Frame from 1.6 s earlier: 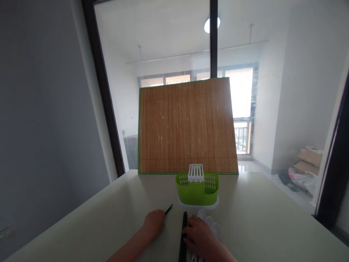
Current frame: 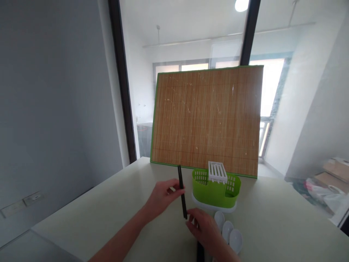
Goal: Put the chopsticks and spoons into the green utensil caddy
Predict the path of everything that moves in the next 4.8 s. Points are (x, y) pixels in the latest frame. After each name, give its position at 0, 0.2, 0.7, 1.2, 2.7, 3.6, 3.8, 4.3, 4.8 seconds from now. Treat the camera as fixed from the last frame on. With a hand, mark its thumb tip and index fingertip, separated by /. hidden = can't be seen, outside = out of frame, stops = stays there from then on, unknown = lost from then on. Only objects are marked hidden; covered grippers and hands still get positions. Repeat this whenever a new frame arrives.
pair of black chopsticks: (182, 192) (186, 154) (204, 167) (206, 169) stops
pair of black chopsticks: (199, 250) (199, 250) (199, 250) (199, 250) hidden (185, 205) (187, 211) (186, 216) (193, 156)
left hand: (184, 190)/(184, 190) (188, 154)/(187, 153) (205, 167)/(204, 165) (206, 169)/(207, 167) unknown
right hand: (191, 224)/(187, 216) (201, 215)/(197, 214) (200, 227)/(200, 230) (200, 226)/(200, 229) (198, 236)/(197, 237) (188, 237)/(185, 220) (185, 230)/(183, 234) (186, 236)/(184, 237) (192, 230)/(188, 230)

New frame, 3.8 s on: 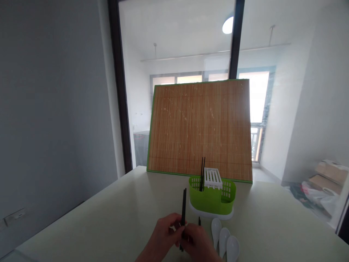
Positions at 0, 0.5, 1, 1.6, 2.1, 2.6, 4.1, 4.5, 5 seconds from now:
pair of black chopsticks: (183, 219) (182, 225) (189, 163) (197, 163) (200, 174) stops
pair of black chopsticks: (200, 222) (200, 222) (200, 222) (200, 222) (200, 222) (200, 222) (182, 235) (180, 223) (187, 224)
left hand: (185, 227)/(186, 227) (182, 227)/(185, 226) (190, 162)/(189, 161) (198, 164)/(197, 162) (201, 176)/(201, 176) (202, 176)/(202, 175) (175, 242)/(176, 239) (181, 219)/(184, 217) (190, 223)/(190, 223)
right hand: (182, 241)/(180, 245) (183, 247)/(181, 249) (189, 240)/(185, 241) (187, 245)/(187, 248) (187, 247)/(187, 249) (187, 248)/(188, 249) (194, 236)/(189, 236) (183, 250)/(180, 237) (188, 244)/(185, 245)

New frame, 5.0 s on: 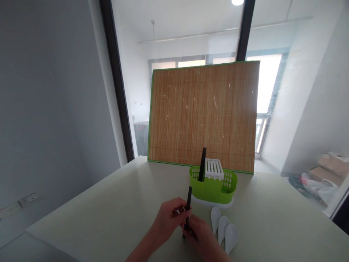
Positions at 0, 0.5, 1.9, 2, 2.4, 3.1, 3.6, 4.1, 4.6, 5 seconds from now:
pair of black chopsticks: (187, 213) (182, 199) (200, 165) (200, 166) (200, 166) hidden hidden hidden hidden hidden
white plastic spoon: (215, 220) (215, 220) (215, 220) (215, 220) (215, 220) (216, 214) (194, 203) (191, 207) (184, 164) (194, 160)
left hand: (189, 212)/(190, 211) (183, 197)/(185, 195) (200, 166)/(200, 165) (201, 166)/(200, 165) (193, 156)/(192, 153) (215, 217)/(212, 215) (192, 191)/(191, 193) (189, 201)/(189, 201) (178, 157)/(177, 158) (192, 153)/(190, 155)
right hand: (187, 230)/(184, 231) (189, 232)/(185, 227) (186, 233)/(186, 235) (186, 234)/(186, 235) (184, 231)/(184, 234) (188, 229)/(186, 231) (197, 211)/(198, 203) (190, 227)/(188, 228) (193, 222)/(190, 215) (193, 225)/(188, 219)

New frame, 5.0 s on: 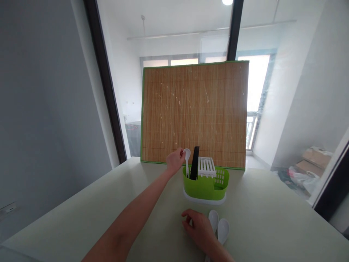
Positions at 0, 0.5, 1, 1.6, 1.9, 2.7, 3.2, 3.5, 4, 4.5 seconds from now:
white plastic spoon: (187, 159) (190, 167) stops
white plastic spoon: (213, 221) (213, 221) (213, 221) (211, 239) (196, 211) (178, 173) (190, 162) (190, 167) stops
left hand: (185, 152)/(184, 154) (188, 163)/(186, 165) (184, 166)/(182, 165) (211, 214)/(211, 214) (195, 194)/(194, 196) (172, 170)/(172, 166) (187, 156)/(187, 157) (188, 161)/(188, 162) (188, 164)/(187, 159) (222, 222)/(218, 211)
right hand: (187, 224)/(182, 218) (186, 224)/(181, 219) (192, 210)/(188, 208) (204, 202)/(201, 199) (202, 201)/(202, 194) (190, 214)/(188, 204) (188, 218)/(185, 211) (188, 219)/(184, 212) (189, 217)/(185, 215) (187, 230)/(183, 228)

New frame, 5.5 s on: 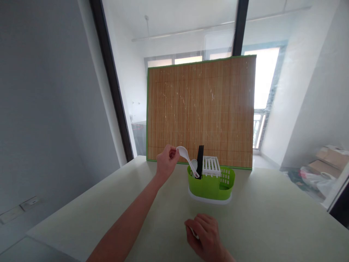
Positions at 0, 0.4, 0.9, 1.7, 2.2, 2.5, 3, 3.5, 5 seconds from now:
green utensil caddy: (210, 183) (210, 183) (210, 183) (210, 183) (210, 183) (209, 182) (209, 181) (221, 180) (272, 177)
white plastic spoon: (187, 159) (194, 165) (194, 166) (194, 167) (194, 167) hidden hidden hidden hidden
left hand: (178, 151)/(176, 154) (189, 160)/(188, 161) (191, 164)/(189, 165) (185, 206)/(187, 211) (193, 209)/(188, 216) stops
right hand: (189, 228)/(186, 229) (189, 226)/(187, 228) (188, 227)/(185, 229) (190, 222)/(188, 224) (209, 199)/(207, 197) (221, 192)/(221, 183) (219, 191)/(221, 191) (233, 189)/(235, 190) (203, 225)/(207, 224)

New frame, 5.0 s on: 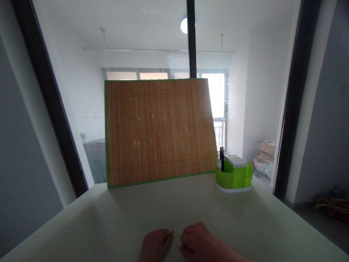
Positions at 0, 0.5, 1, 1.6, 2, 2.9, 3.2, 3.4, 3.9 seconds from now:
green utensil caddy: (234, 176) (234, 176) (234, 176) (234, 176) (234, 176) (233, 175) (233, 177) (230, 180) (199, 193)
left hand: (172, 231)/(168, 242) (172, 233)/(168, 244) (172, 233)/(167, 244) (172, 234)/(167, 245) (178, 206)/(173, 213) (227, 177)/(224, 175) (225, 176)/(222, 176) (220, 177)/(217, 178) (185, 190)/(183, 192)
right hand: (182, 249)/(186, 246) outside/(174, 260) outside/(174, 261) outside/(174, 261) outside/(171, 260) unknown

